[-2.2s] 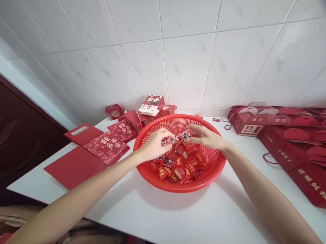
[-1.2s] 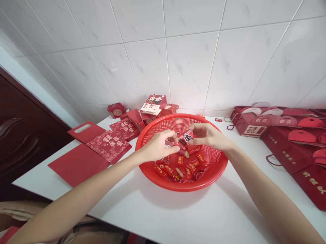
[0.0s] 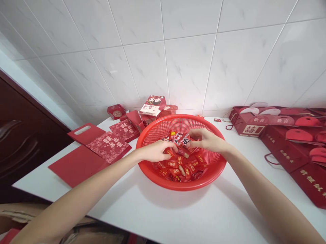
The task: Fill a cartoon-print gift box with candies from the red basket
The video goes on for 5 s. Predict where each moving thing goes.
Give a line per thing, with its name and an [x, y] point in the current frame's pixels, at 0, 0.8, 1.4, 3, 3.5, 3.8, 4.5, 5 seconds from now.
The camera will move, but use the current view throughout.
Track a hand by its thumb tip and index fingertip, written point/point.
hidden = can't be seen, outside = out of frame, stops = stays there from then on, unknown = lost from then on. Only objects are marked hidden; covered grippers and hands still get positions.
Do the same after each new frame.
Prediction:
cartoon-print gift box: [153, 105] [153, 105] [153, 105] [153, 105] [153, 105] [152, 104] [131, 141] [149, 210]
bunch of red-wrapped candies: [188, 143] [193, 130] [194, 129] [198, 129] [194, 136] [192, 133] [202, 125] [190, 156]
left hand: [170, 156]/[177, 154] [171, 158]/[179, 160] [176, 161]/[183, 155] [185, 123]/[185, 121] [152, 130]/[151, 129] [156, 110]/[155, 114] [112, 98]/[115, 97] [160, 163]/[165, 172]
right hand: [186, 145]/[191, 144] [191, 128]/[192, 128] [192, 129]/[192, 127] [197, 128]/[196, 124] [191, 137]/[189, 132] [192, 134]/[190, 131] [198, 122]/[197, 120] [190, 159]/[180, 142]

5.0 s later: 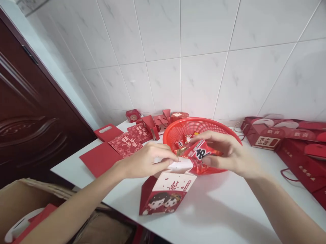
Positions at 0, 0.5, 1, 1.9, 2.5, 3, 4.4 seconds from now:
cartoon-print gift box: [167, 192] [179, 187] [178, 188] [177, 193] [177, 196] [176, 199] [176, 186]
bunch of red-wrapped candies: [202, 155] [189, 155] [185, 154] [185, 162] [177, 172] [175, 181] hidden
left hand: [174, 160]/[178, 169] [181, 166]/[183, 161] [178, 170]/[179, 164] [175, 184]/[181, 159] [173, 184]/[181, 157] [172, 184]/[180, 157] [165, 152]/[167, 155]
right hand: [201, 157]/[193, 142] [188, 163]/[180, 144] [185, 162]/[178, 144] [182, 167]/[176, 157] [184, 183]/[184, 192] [183, 186]/[172, 186] [186, 154]/[192, 161]

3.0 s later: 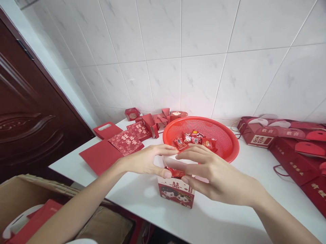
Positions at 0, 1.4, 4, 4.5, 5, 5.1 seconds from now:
cartoon-print gift box: [176, 190] [179, 175] hidden hidden hidden hidden
plain red box with window: [150, 125] [150, 125] [150, 125] [157, 123] [165, 127] [168, 131]
left hand: [172, 178]/[179, 153] [166, 148]/[168, 150] [153, 131]/[160, 129] [158, 126]/[158, 126] [157, 113]/[151, 123] [162, 119]/[154, 128]
right hand: [184, 178]/[173, 178] [187, 148]/[191, 156] unknown

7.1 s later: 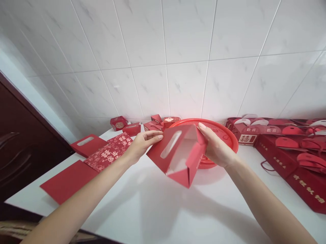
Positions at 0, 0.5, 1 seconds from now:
plain red box with window: [178, 153] [174, 142] [177, 147]
left hand: [166, 135]/[165, 134] [159, 130]/[159, 131] unknown
right hand: [195, 124]/[181, 136] [189, 133]/[190, 116] [197, 137]/[195, 111]

